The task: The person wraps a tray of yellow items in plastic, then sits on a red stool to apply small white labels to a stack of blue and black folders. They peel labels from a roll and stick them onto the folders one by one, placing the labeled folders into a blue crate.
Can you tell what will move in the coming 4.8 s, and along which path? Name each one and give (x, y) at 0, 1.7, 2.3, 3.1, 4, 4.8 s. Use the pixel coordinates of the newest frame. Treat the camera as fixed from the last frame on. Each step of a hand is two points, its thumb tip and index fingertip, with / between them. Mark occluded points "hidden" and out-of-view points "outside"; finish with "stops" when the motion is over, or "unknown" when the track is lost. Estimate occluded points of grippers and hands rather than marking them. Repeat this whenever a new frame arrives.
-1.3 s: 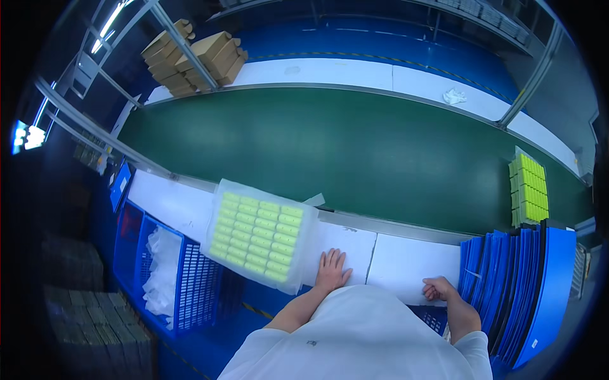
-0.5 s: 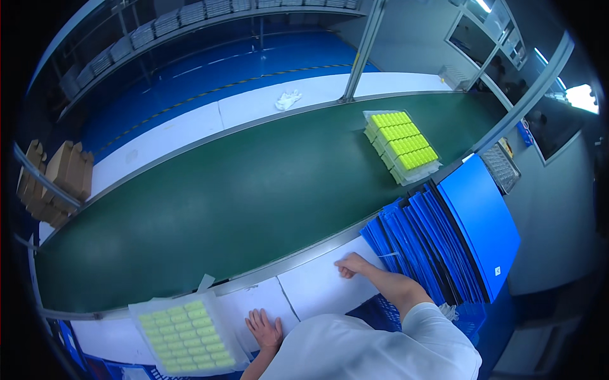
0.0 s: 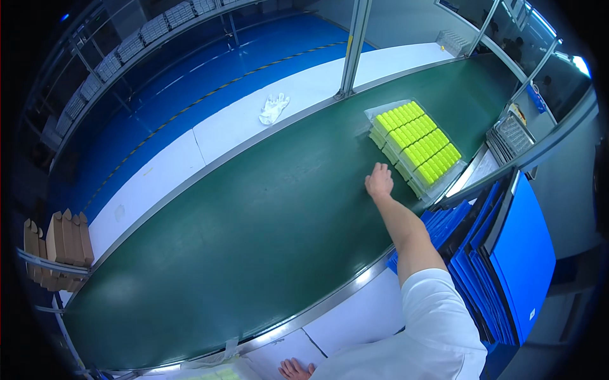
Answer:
stack of clear trays of yellow items: (416, 145) (288, 267) (283, 268) (281, 278) (284, 277) (292, 274)
left hand: (315, 365)/(294, 359) (240, 298)/(251, 292) (244, 293)/(253, 286) (232, 296)/(241, 285) (234, 302)/(239, 302) (255, 330)/(247, 316)
right hand: (372, 177)/(377, 169) (369, 248)/(368, 244) (331, 234)/(328, 239) (331, 238)/(318, 239) (344, 228)/(331, 235) (343, 248)/(328, 239)

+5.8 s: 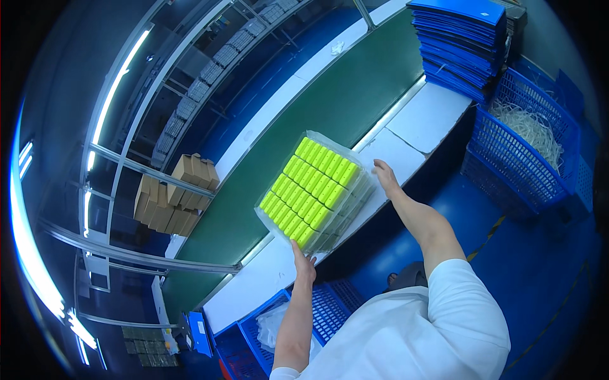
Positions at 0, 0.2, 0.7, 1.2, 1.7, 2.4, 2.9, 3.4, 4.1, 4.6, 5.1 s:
translucent white plastic sheet: hidden hidden hidden hidden (312, 335) (259, 330) (260, 299) (276, 282) (278, 241) (297, 207) (300, 192)
left hand: (290, 246)/(298, 246) (293, 245)/(300, 246) (297, 243)/(300, 243) (306, 261)/(308, 258) (319, 324)/(315, 325) (255, 336)/(259, 334) (267, 309)/(249, 311) (263, 287)/(267, 282) (249, 215)/(247, 215) (264, 215)/(261, 213) (255, 191)/(242, 190)
right hand: (367, 169)/(368, 166) (367, 186)/(367, 176) (376, 192)/(380, 186) (391, 198)/(392, 181) (387, 248)/(386, 238) (269, 338)/(257, 322) (260, 289)/(262, 289) (271, 274)/(272, 271) (316, 225)/(314, 227) (341, 198)/(339, 199) (348, 198)/(347, 200)

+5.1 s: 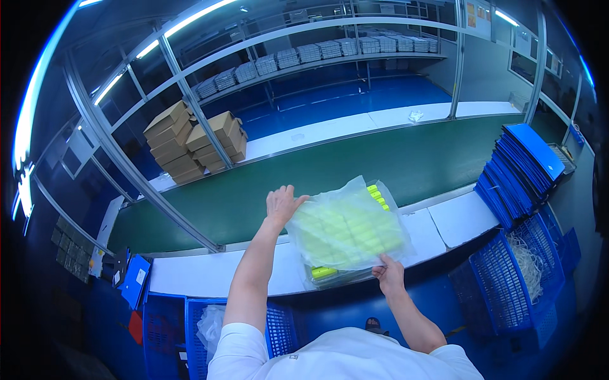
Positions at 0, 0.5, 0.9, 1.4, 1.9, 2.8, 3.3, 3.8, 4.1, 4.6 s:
left hand: (305, 199)/(292, 189) (344, 256)/(333, 232) (308, 229)/(288, 224) (296, 241)/(290, 244) (319, 238)/(305, 223) (334, 235)/(312, 221) (315, 340)/(301, 335) outside outside outside
right hand: (383, 255)/(380, 255) (378, 260)/(373, 264) (361, 218)/(361, 205) (360, 214)/(365, 195) (361, 213)/(366, 194) (366, 202)/(368, 184) (381, 250)/(380, 237) outside outside outside

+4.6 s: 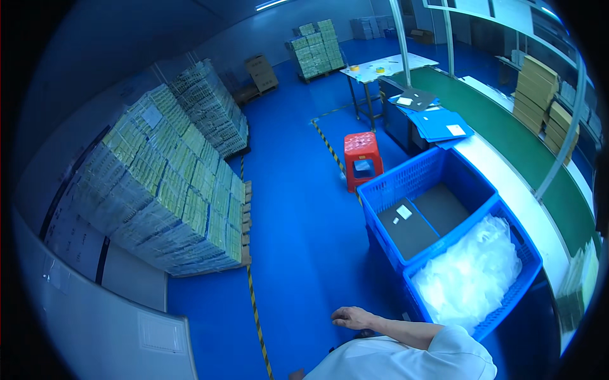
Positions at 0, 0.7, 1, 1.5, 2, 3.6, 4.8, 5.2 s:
stack of folders with blue top: (440, 125) (440, 125) (440, 125) (440, 125) (440, 125) (447, 97) (445, 122) (448, 123)
left hand: (307, 362)/(308, 367) (270, 244)/(270, 250) (286, 194)/(285, 199) (298, 175)/(295, 179) (334, 126)/(333, 129) (438, 94)/(445, 95) (441, 121)/(442, 129) (420, 107)/(424, 112)
right hand: (335, 323)/(333, 318) (305, 215)/(308, 217) (316, 184)/(319, 187) (332, 133)/(335, 136) (361, 122)/(364, 126) (437, 108)/(449, 112) (436, 130)/(440, 134) (442, 135)/(445, 140)

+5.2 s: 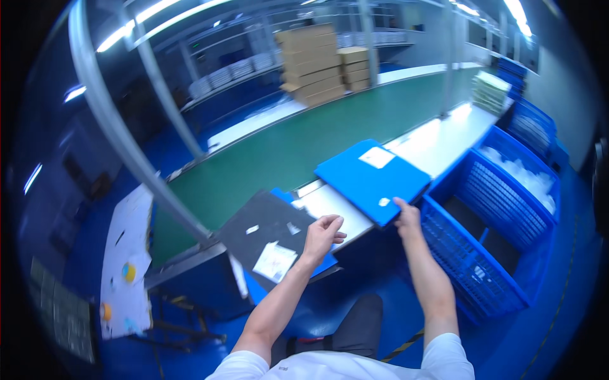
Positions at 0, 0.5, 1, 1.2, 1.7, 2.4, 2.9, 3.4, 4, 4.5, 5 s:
stack of folders with black top: (271, 242) (277, 238) (280, 257) (260, 246) (284, 200) (281, 241) stops
roll of white labels on light blue backing: (131, 324) (131, 324) (131, 324) (131, 324) (131, 324) (131, 324) (138, 329) (184, 323) (250, 321) (261, 319) (272, 328)
left hand: (339, 219)/(337, 219) (247, 263)/(238, 264) (251, 275)/(254, 275) (245, 287)/(245, 282) (244, 254)/(239, 247) (155, 313)/(153, 312) (136, 327)/(135, 329) (177, 319)/(175, 314) (213, 308)/(207, 300) (258, 323)/(260, 321) (272, 328)/(277, 325)
right hand: (396, 200)/(396, 200) (329, 225)/(339, 217) (323, 267)/(325, 264) (320, 274)/(322, 260) (318, 239)/(317, 224) (369, 254)/(368, 253) (316, 312)/(317, 316) (225, 331)/(226, 324) (248, 320)/(250, 320) (264, 320)/(266, 317) (275, 328)/(271, 322)

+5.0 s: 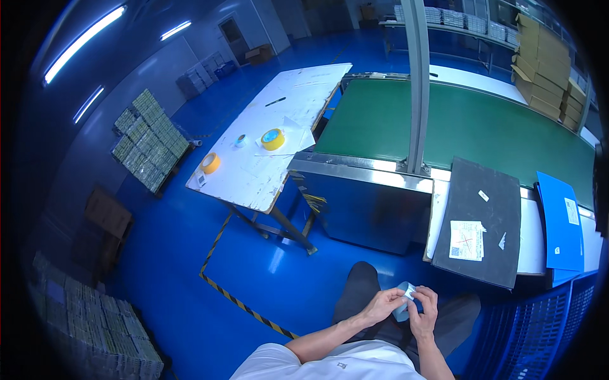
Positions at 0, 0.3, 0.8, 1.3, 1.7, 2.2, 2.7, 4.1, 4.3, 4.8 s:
roll of white labels on light blue backing: (404, 298) (411, 302) (412, 295) (406, 301) (408, 303) (408, 304) (412, 306) (404, 314) (409, 312) (409, 316)
small white label: hidden hidden hidden hidden hidden hidden (427, 310) (501, 245) (496, 256) (494, 260)
left hand: (405, 299)/(409, 297) (413, 300)/(418, 298) (411, 302)/(415, 299) (408, 303)/(410, 300) (410, 302)/(410, 303) (411, 306)/(413, 305) (411, 308)/(415, 306) (405, 317)/(408, 316) stops
right hand: (411, 303)/(415, 296) (416, 306)/(421, 298) (419, 301)/(423, 294) (415, 302)/(417, 297) (418, 303)/(416, 301) (419, 303)/(416, 301) (420, 304)/(420, 301) (503, 253)/(505, 251) (497, 262)/(500, 260) (478, 293)/(497, 263)

